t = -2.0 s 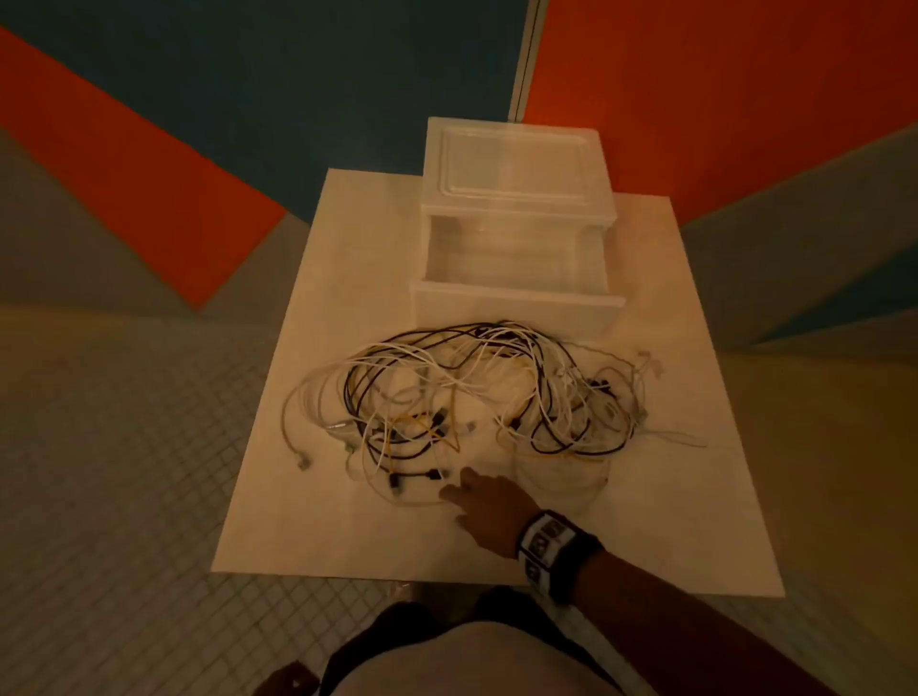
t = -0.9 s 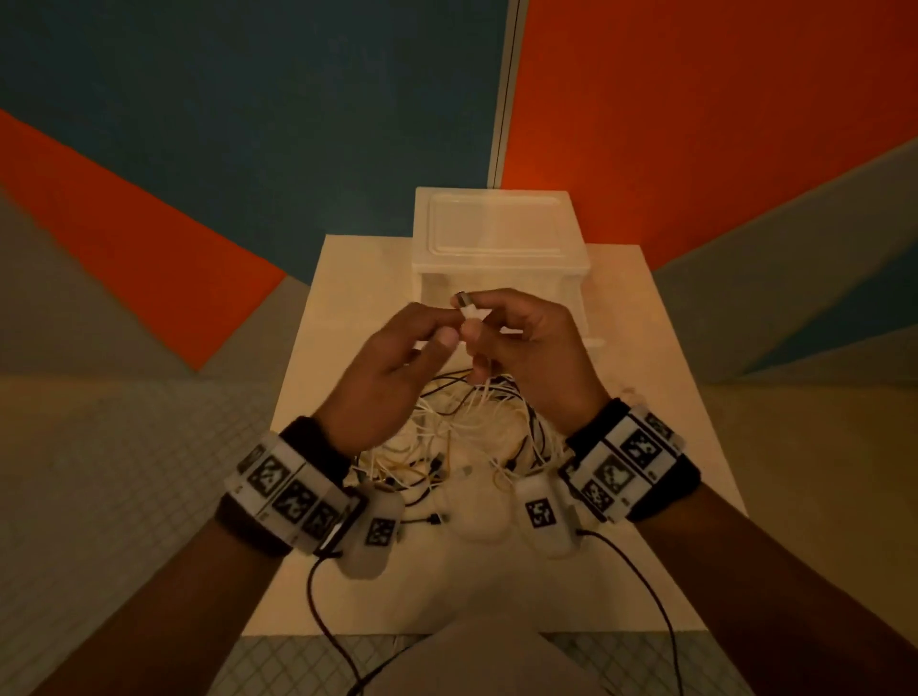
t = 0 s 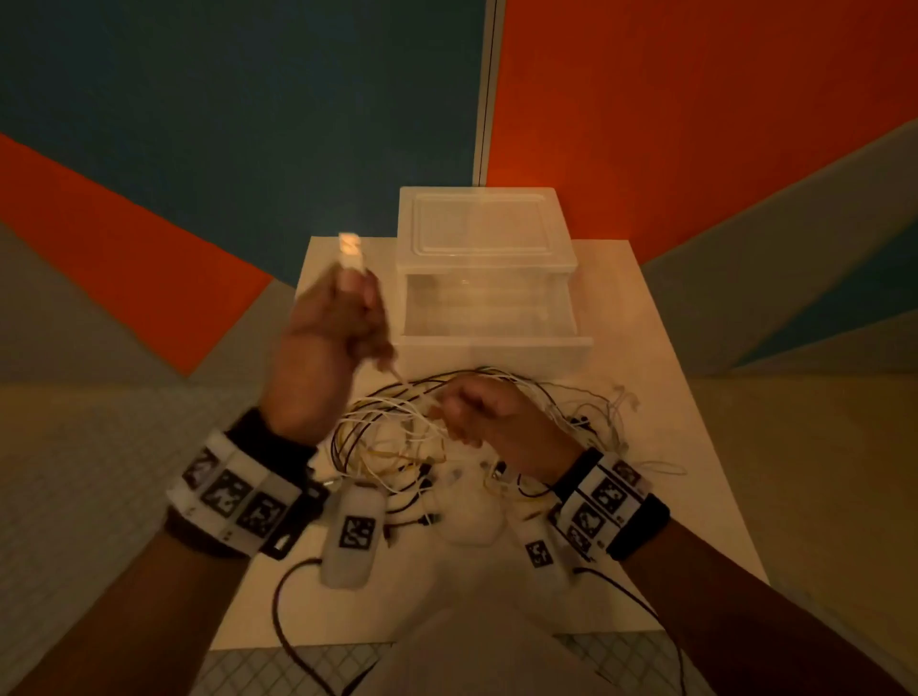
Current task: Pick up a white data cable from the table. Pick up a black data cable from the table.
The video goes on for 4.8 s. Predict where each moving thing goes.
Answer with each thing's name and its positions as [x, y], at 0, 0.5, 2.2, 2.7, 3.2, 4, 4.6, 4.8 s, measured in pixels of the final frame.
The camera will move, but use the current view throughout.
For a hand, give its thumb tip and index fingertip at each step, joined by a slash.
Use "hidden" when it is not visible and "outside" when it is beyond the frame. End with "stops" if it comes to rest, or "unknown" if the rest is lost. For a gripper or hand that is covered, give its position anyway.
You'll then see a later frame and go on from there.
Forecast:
white data cable: [351, 258] [400, 297] [158, 204] [241, 285] [319, 346] [340, 389] [309, 417] [310, 406]
left hand: [361, 284]/[367, 301] [398, 305]/[422, 327] [180, 230]/[190, 251] [241, 292]/[266, 316] [319, 362]/[333, 384] [343, 402]/[356, 426] [312, 425]/[326, 452] [309, 418]/[326, 442]
right hand: [448, 403]/[446, 417] [447, 342]/[449, 367] [498, 451]/[501, 469] unknown

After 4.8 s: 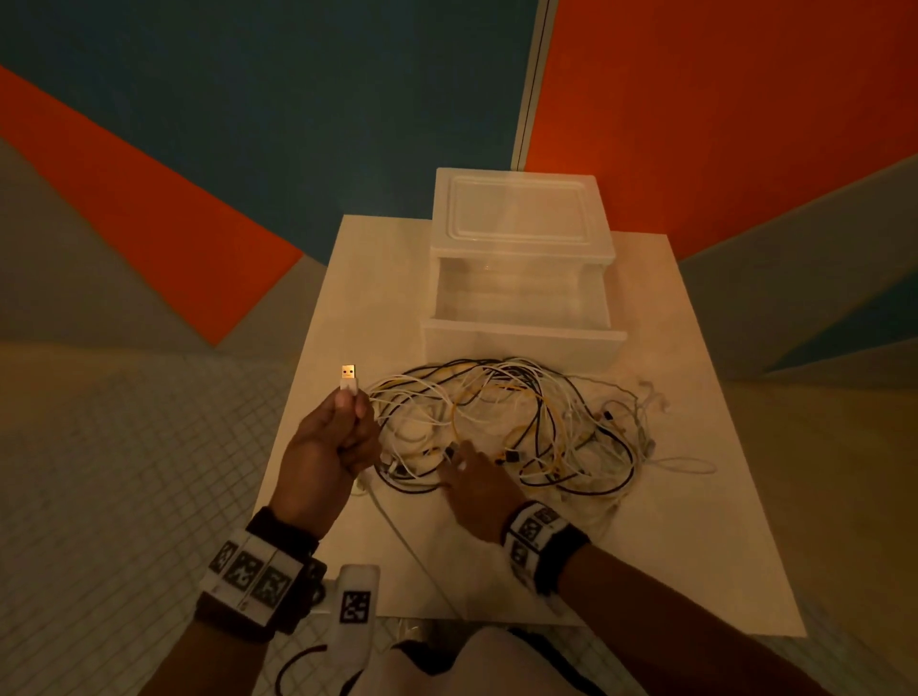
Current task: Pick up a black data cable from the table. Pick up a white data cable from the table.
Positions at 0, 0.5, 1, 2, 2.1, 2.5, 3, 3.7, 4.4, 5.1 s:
white data cable: [349, 382] [360, 351] [402, 347] [440, 354] [436, 353] [445, 357] [379, 318] [363, 317] [437, 320] [335, 306]
black data cable: [446, 485] [555, 282] [488, 346] [462, 365] [456, 365] [463, 355] [398, 322] [383, 320] [460, 325] [360, 308]
left hand: [348, 394]/[363, 419] [359, 362]/[377, 384] [400, 360]/[424, 377] [440, 370]/[469, 368] [434, 369]/[463, 369] [444, 372]/[462, 397] [391, 335]/[408, 352] [379, 337]/[391, 353] [443, 332]/[474, 345] [349, 330]/[363, 345]
right hand: [453, 488]/[447, 469] [525, 296]/[528, 280] [494, 354]/[477, 369] [445, 386]/[478, 383] [444, 393]/[468, 363] [446, 357]/[464, 326] [421, 466]/[412, 462] [489, 403]/[494, 426] [462, 356]/[457, 376] [535, 386]/[530, 407]

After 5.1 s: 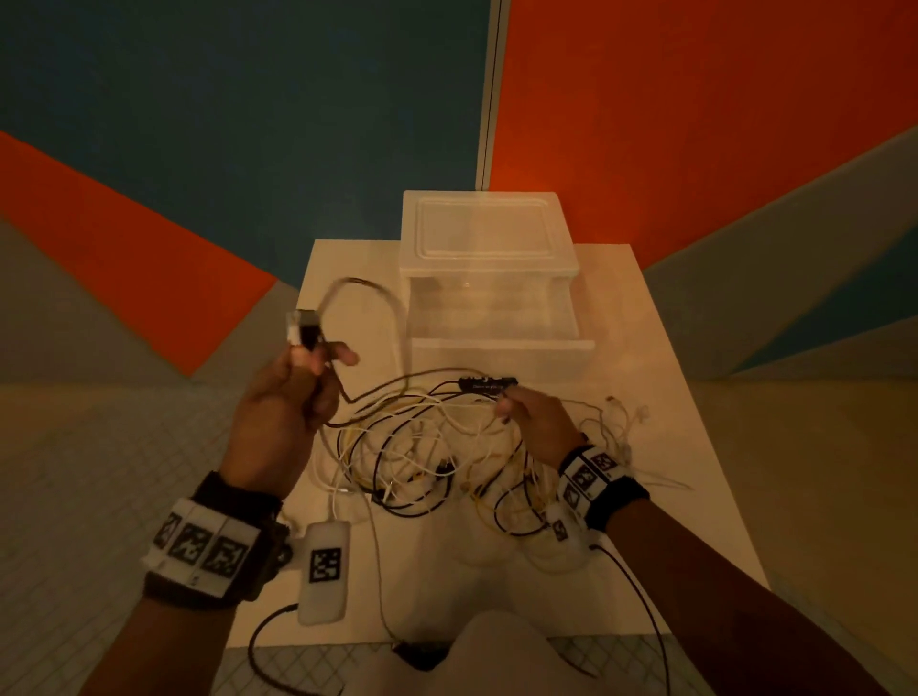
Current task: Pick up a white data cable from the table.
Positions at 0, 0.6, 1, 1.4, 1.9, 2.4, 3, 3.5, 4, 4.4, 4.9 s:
white data cable: [294, 332] [348, 341] [307, 327] [359, 360] [346, 385] [345, 399] [362, 389] [368, 363] [409, 353] [405, 367] [375, 362]
black data cable: [310, 334] [359, 344] [319, 330] [370, 363] [359, 387] [357, 400] [374, 390] [380, 364] [418, 354] [413, 370] [387, 363]
white data cable: hidden [614, 403] [614, 403] [614, 403] [614, 403] [612, 400] [629, 327] [593, 151] [432, 350] [428, 371] [402, 365]
left hand: [310, 355]/[323, 369] [352, 354]/[374, 373] [321, 347]/[332, 365] [368, 382]/[376, 400] [354, 404]/[371, 420] [349, 415]/[363, 435] [365, 406]/[382, 424] [372, 378]/[390, 397] [418, 374]/[440, 385] [421, 387]/[444, 400] [390, 380]/[416, 395]
right hand: [505, 398]/[501, 419] [526, 531]/[517, 551] unknown

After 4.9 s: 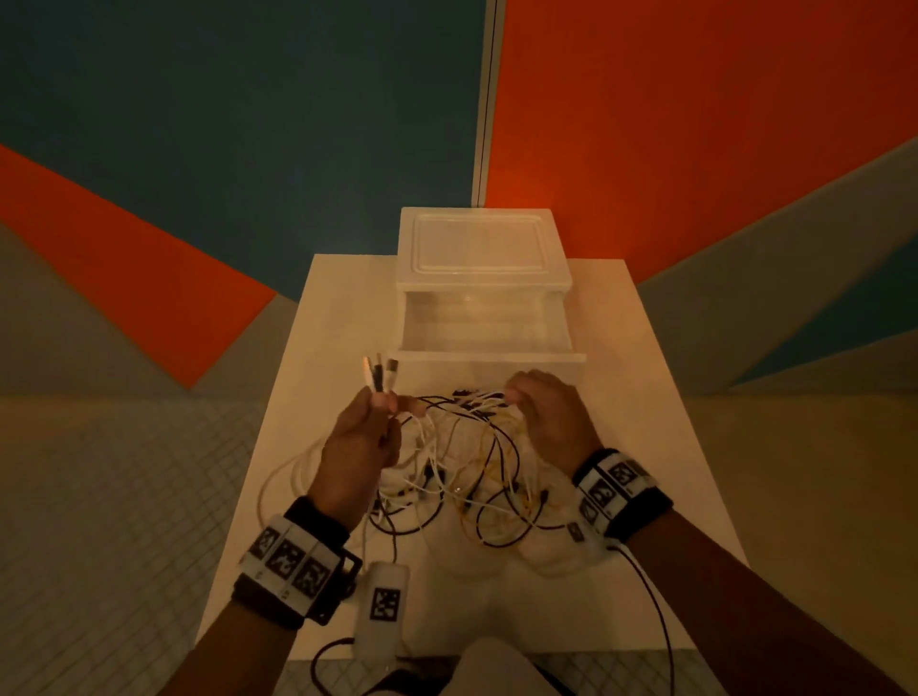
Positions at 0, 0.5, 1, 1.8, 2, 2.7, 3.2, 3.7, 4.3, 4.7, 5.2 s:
white data cable: [367, 375] [358, 359] [338, 365] [334, 352] [324, 354] [333, 367] [342, 374] [368, 393] [381, 394] [384, 380] [403, 381]
black data cable: [379, 376] [368, 359] [348, 365] [345, 353] [335, 355] [342, 366] [351, 371] [377, 393] [389, 393] [393, 379] [412, 381]
white data cable: [390, 377] [382, 360] [364, 363] [364, 351] [355, 354] [363, 368] [368, 374] [402, 389] [409, 389] [411, 378] [425, 382]
white data cable: hidden hidden hidden hidden hidden [666, 538] [666, 538] [657, 513] [646, 485] [611, 374] [434, 386]
left hand: [381, 393]/[407, 407] [372, 381]/[385, 394] [354, 386]/[371, 394] [356, 379]/[363, 390] [344, 378]/[371, 387] [351, 399]/[357, 412] [359, 396]/[371, 416] [381, 417]/[390, 436] [392, 420]/[401, 433] [402, 402]/[409, 417] [417, 401]/[450, 406]
right hand: [512, 389]/[508, 405] [511, 403]/[509, 414] [517, 355]/[518, 377] [568, 416]/[559, 413] [577, 405]/[564, 407] [573, 576]/[566, 582] [420, 556]/[410, 584] [610, 530]/[598, 531] [656, 495]/[658, 501] [584, 380]/[589, 381] [420, 402]/[441, 381]

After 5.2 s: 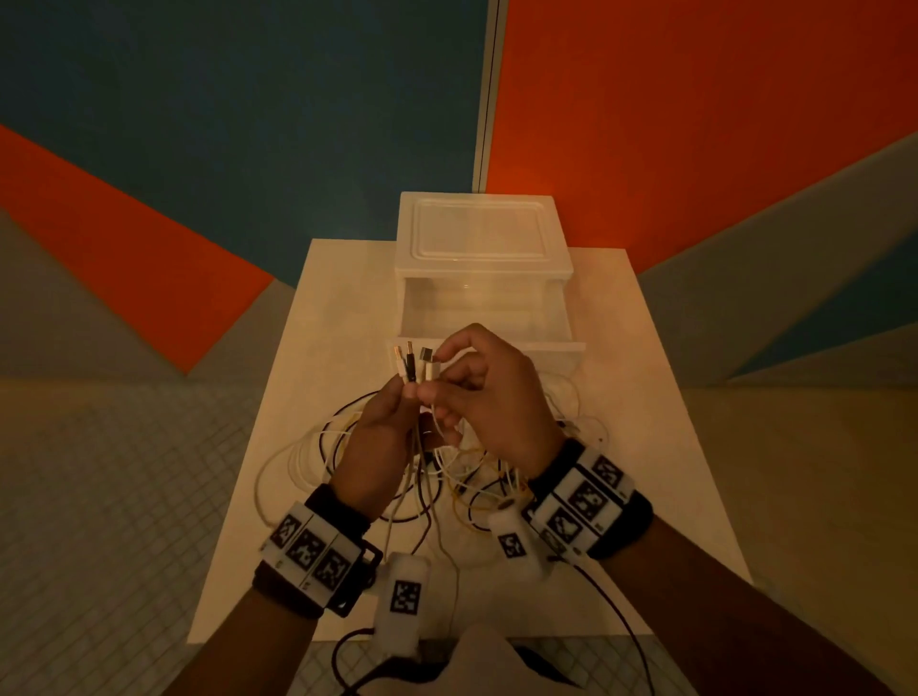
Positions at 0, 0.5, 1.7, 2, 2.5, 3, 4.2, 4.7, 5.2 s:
white data cable: [402, 366] [400, 367] [430, 370] [340, 338] [313, 340] [405, 357] [303, 334] [307, 341] [281, 343]
black data cable: [410, 366] [412, 366] [440, 370] [352, 337] [325, 338] [414, 358] [315, 333] [318, 339] [294, 342]
white data cable: [425, 364] [425, 364] [451, 373] [363, 336] [337, 339] [426, 357] [326, 329] [330, 337] [307, 339]
white data cable: [433, 369] [429, 358] [465, 367] [377, 327] [352, 327] [439, 350] [342, 317] [349, 327] [324, 329]
left hand: [415, 386]/[448, 392] [416, 388]/[440, 404] [436, 385]/[446, 411] [365, 361]/[364, 380] [340, 369]/[336, 385] [421, 380]/[443, 398] [327, 352]/[337, 369] [333, 363]/[341, 383] [308, 363]/[325, 385]
right hand: [418, 387]/[439, 366] [412, 375]/[431, 346] [458, 397]/[463, 418] [507, 425]/[515, 447] [555, 433]/[558, 458] [474, 405]/[474, 426] [531, 464]/[507, 456] [560, 455]/[550, 467] [641, 661]/[626, 621]

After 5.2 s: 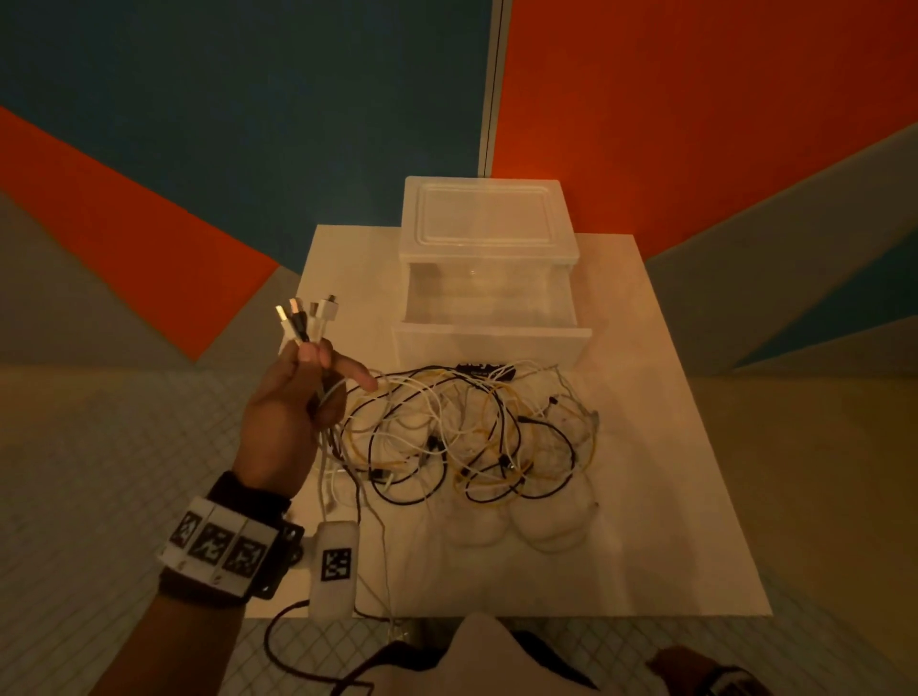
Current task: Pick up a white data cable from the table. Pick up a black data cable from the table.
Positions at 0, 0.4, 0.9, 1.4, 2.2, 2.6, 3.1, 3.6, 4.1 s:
white data cable: [285, 324] [364, 357] [315, 380] [341, 369] [386, 396] [364, 396] [380, 387] [413, 369] [379, 352]
black data cable: [298, 323] [374, 356] [326, 377] [351, 366] [396, 392] [374, 394] [388, 385] [421, 367] [389, 357]
white data cable: [311, 320] [387, 355] [337, 375] [363, 365] [406, 395] [384, 397] [398, 389] [434, 367] [401, 352]
white data cable: [327, 309] [402, 348] [348, 365] [374, 355] [389, 378] [396, 388] [411, 380] [444, 359] [411, 347]
white data cable: hidden hidden hidden [406, 469] [421, 371] [498, 386] hidden hidden hidden
black data cable: [526, 419] [526, 419] [526, 419] [526, 419] hidden hidden [534, 394] [425, 368] [391, 360]
left hand: [312, 345]/[330, 367] [384, 375]/[393, 401] [342, 400]/[354, 417] [366, 389]/[375, 408] [402, 414]/[411, 437] [386, 412]/[388, 433] [393, 404]/[403, 426] [427, 386]/[445, 397] [393, 377]/[412, 395]
right hand: [642, 642]/[629, 603] [452, 465]/[445, 441] [511, 568]/[469, 519] [405, 505]/[395, 493] [415, 378]/[426, 369] [502, 397]/[501, 388] [559, 413]/[558, 414] [440, 398]/[439, 410] [441, 436]/[444, 459]

